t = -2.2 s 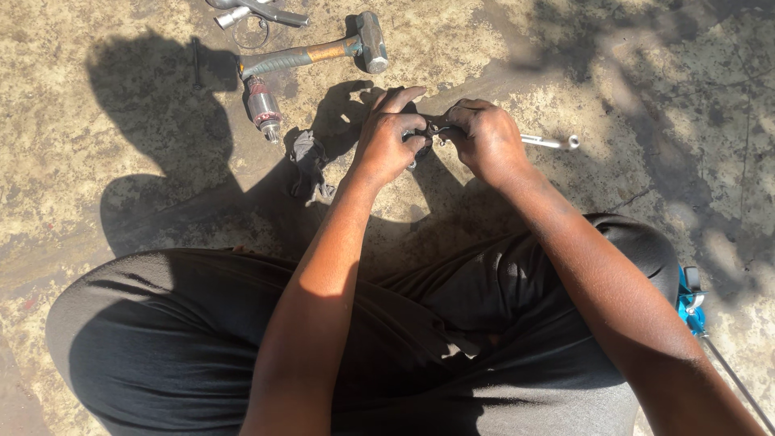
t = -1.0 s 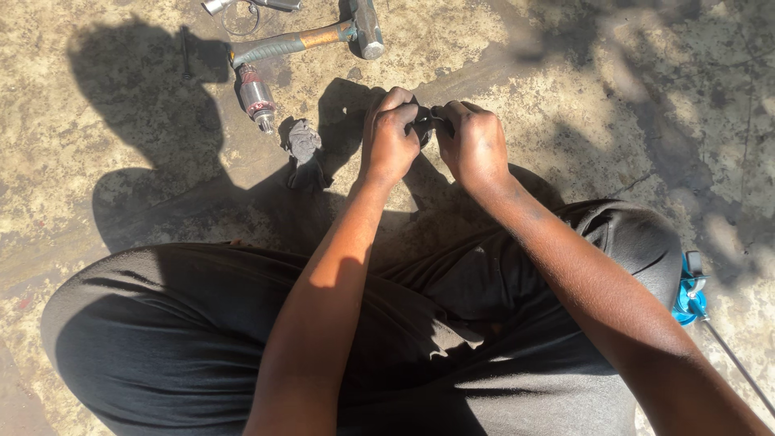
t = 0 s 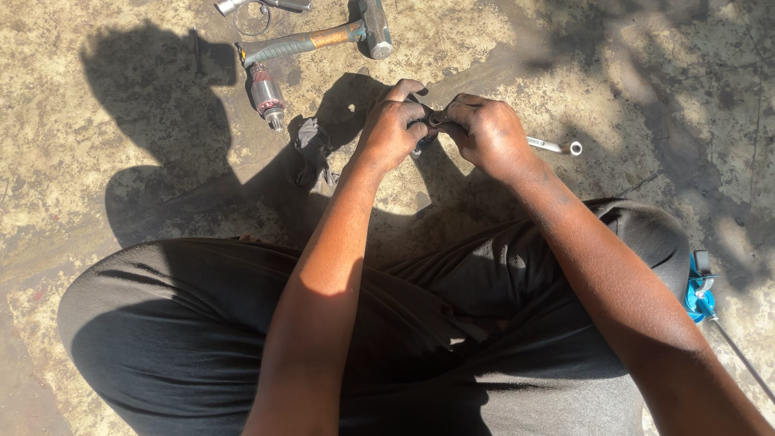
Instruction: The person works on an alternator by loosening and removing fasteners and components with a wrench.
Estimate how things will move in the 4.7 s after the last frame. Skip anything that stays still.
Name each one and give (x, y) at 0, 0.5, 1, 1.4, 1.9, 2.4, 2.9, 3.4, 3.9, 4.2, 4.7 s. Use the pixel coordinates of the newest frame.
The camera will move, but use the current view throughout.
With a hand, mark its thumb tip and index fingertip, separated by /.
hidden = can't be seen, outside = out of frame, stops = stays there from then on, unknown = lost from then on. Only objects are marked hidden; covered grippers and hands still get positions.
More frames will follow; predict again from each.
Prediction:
silver ring wrench: (521, 138) (519, 135) (519, 157) (516, 158) (514, 169) (516, 166) (518, 163) (519, 161) (519, 168) (506, 181) (497, 110)
grey metal alternator housing: (420, 126) (419, 126) (415, 125) (413, 128) (418, 126) (422, 128) (426, 117) (425, 130) (422, 143) stops
left hand: (428, 129)/(428, 122) (430, 126)/(427, 120) (422, 132)/(420, 60) (422, 132)/(412, 103) (418, 127)/(413, 100) (417, 124)/(414, 101) (423, 78)/(420, 68) (426, 94)/(428, 94) (434, 101)/(438, 71) (456, 71)/(447, 76) (479, 89)/(467, 105)
right hand: (446, 134)/(442, 120) (444, 130)/(444, 118) (439, 129)/(443, 113) (443, 124)/(442, 105) (441, 122)/(445, 106) (443, 120)/(451, 107) (444, 125)/(443, 106) (441, 131)/(446, 121) (441, 146)/(441, 136) (441, 164)/(433, 141) (458, 172)/(425, 160)

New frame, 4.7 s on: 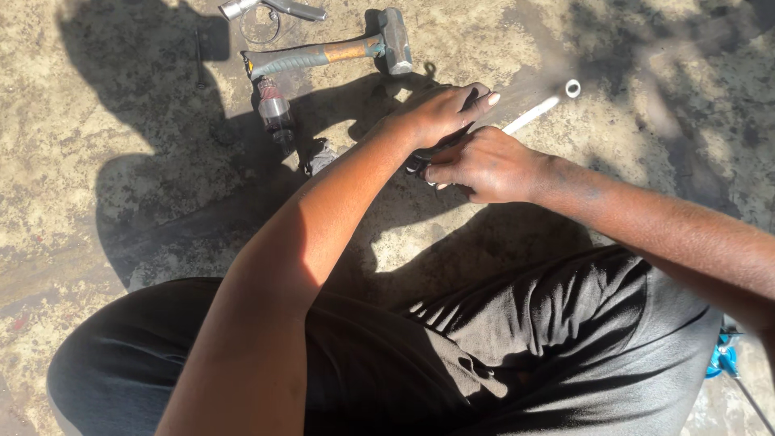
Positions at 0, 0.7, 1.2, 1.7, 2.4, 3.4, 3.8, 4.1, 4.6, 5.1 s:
silver ring wrench: (513, 126) (511, 135) (508, 112) (528, 181) (526, 141) (526, 161) (535, 183) (548, 162) (534, 119) (520, 103)
left hand: (493, 100)/(476, 113) (448, 90)/(439, 94) (419, 154)/(412, 128) (411, 159)/(416, 150) (409, 156)/(416, 156) (426, 134)/(452, 114) (431, 130)/(422, 110) (450, 130)/(429, 116) (424, 128)/(437, 102) (442, 128)/(451, 116)
right hand: (466, 189)/(432, 176) (471, 183)/(431, 159) (443, 159)/(422, 141) (440, 162)/(427, 143) (443, 168)/(434, 136) (437, 167)/(443, 146) (445, 163)/(459, 153) (459, 144)/(479, 138) (466, 171)/(460, 160) (481, 181)/(451, 167)

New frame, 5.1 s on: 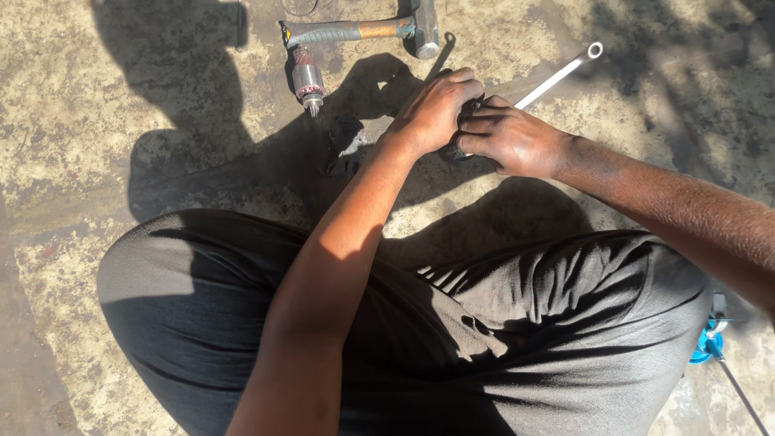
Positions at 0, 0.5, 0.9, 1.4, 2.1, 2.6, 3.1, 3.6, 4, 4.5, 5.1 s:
silver ring wrench: (536, 92) (592, 183) (564, 165) (584, 201) (540, 107) (541, 105) (525, 90) (491, 73) (454, 75) (448, 83) (460, 70)
grey metal alternator housing: (463, 131) (450, 120) (452, 124) (455, 132) (456, 136) (450, 137) (452, 138) (441, 132) (431, 136) stops
small dark socket bit: hidden (488, 126) (477, 119) (475, 129) hidden hidden hidden hidden hidden hidden (458, 147)
left hand: (462, 111)/(471, 100) (464, 109)/(449, 82) (465, 104)/(450, 80) (455, 110)/(453, 70) (452, 118)/(469, 86) (461, 106)/(470, 105) (541, 47)/(528, 14) (496, 44)/(517, 18) (447, 23)/outside (435, 27)/outside (449, 14)/outside
right hand: (493, 164)/(467, 147) (512, 127)/(526, 124) (491, 118)/(506, 115) (483, 125)/(499, 126) (486, 145)/(473, 134) (494, 159)/(479, 153) (477, 157)/(464, 158) (490, 158)/(469, 145) (464, 143)/(465, 113) (450, 144)/(448, 140) (479, 133)/(465, 136)

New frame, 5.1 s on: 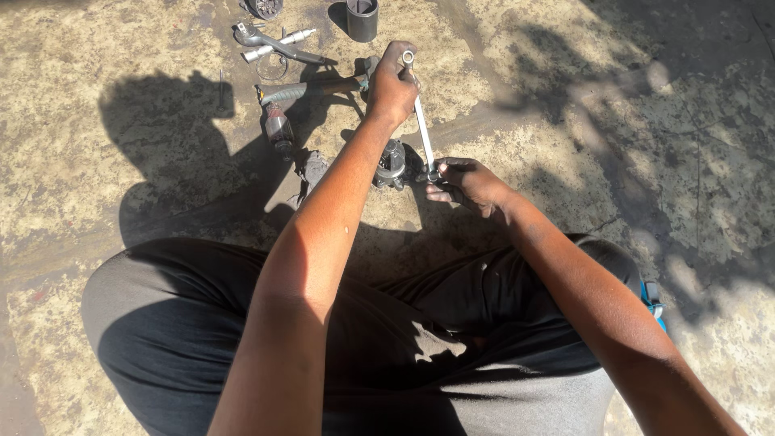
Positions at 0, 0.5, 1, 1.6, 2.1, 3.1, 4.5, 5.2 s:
silver ring wrench: (420, 117) (460, 77) (497, 90) (489, 104) (528, 100) (490, 101) (473, 136) (439, 117)
small dark socket bit: (426, 178) (431, 153) (455, 140) (465, 140) (458, 136) (457, 134) (418, 164) hidden
left hand: (407, 77)/(412, 54) (427, 122)/(438, 116) (432, 143)/(447, 132) (448, 137)/(451, 155) (446, 131)/(436, 152) (445, 131)/(441, 151) (409, 145)/(396, 140) (385, 169)/(406, 134)
right hand: (441, 164)/(432, 169) (456, 142)/(437, 140) (470, 125)/(458, 123) (480, 119)/(466, 130) (526, 103)/(514, 119) (483, 116)/(469, 119) (434, 158)/(433, 154) (419, 171)/(411, 160)

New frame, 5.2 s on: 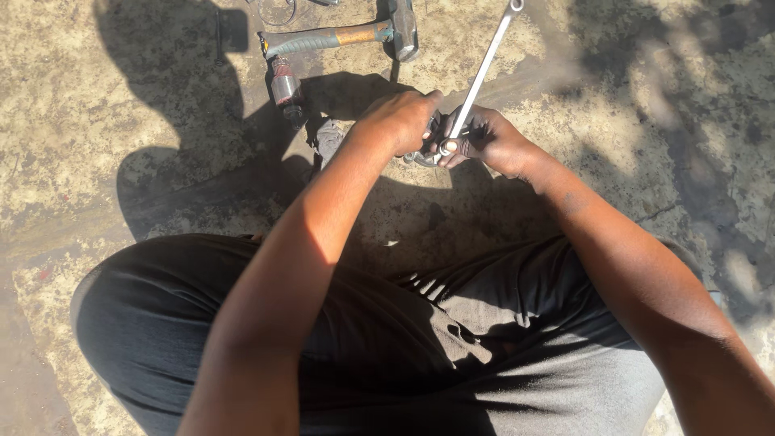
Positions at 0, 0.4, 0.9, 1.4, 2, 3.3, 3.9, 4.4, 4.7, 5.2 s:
silver ring wrench: (482, 75) (433, 84) (564, 33) (549, 52) (536, 67) (448, 55) (427, 51) (440, 49) (440, 45) (435, 51)
grey metal alternator housing: (423, 139) (423, 151) (420, 134) (423, 118) (419, 134) (411, 141) (410, 140) (414, 139) stops
small dark socket bit: hidden hidden (475, 113) (465, 107) (459, 119) hidden hidden hidden hidden hidden
left hand: (409, 137)/(436, 94) (411, 131)/(436, 113) (429, 141)/(399, 113) (435, 137)/(401, 59) (431, 128)/(411, 117) (428, 142)/(426, 115) (415, 134)/(428, 94) (431, 123)/(400, 111) (419, 134)/(404, 123) (407, 135)/(408, 124)
right hand: (451, 143)/(441, 128) (445, 159)/(431, 151) (504, 101)/(504, 90) (488, 95)/(490, 90) (483, 103)/(487, 98) (454, 140)/(434, 124) (434, 122)/(426, 117) (442, 118)/(433, 114) (443, 117)/(435, 113) (440, 123)/(432, 122)

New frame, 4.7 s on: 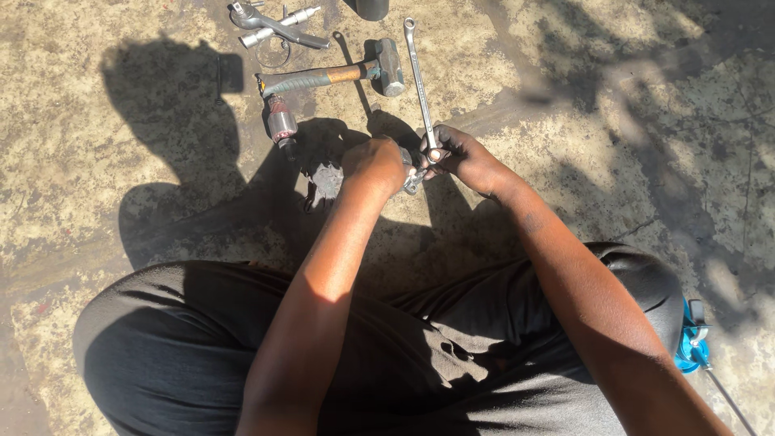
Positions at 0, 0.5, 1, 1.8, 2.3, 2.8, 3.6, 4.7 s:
silver ring wrench: (420, 87) (416, 93) (377, 115) (469, 87) (469, 81) (401, 86) (379, 101) (483, 55)
grey metal alternator housing: (403, 172) (407, 170) (402, 168) (399, 158) (403, 160) (399, 157) (410, 157) (413, 146)
small dark socket bit: hidden hidden hidden (429, 160) (428, 149) hidden hidden (454, 138)
left hand: (408, 168)/(393, 158) (396, 170)/(397, 160) (405, 166)/(400, 146) (415, 165)/(388, 134) (425, 169)/(387, 128) (404, 153)/(394, 132) (409, 141)/(400, 81) (420, 154)/(402, 123)
right hand: (428, 152)/(421, 148) (426, 157)/(418, 157) (424, 168)/(411, 160) (445, 144)/(443, 141) (448, 130)/(442, 131) (419, 150)/(416, 149) (422, 172)/(409, 163) (474, 110)/(467, 114)

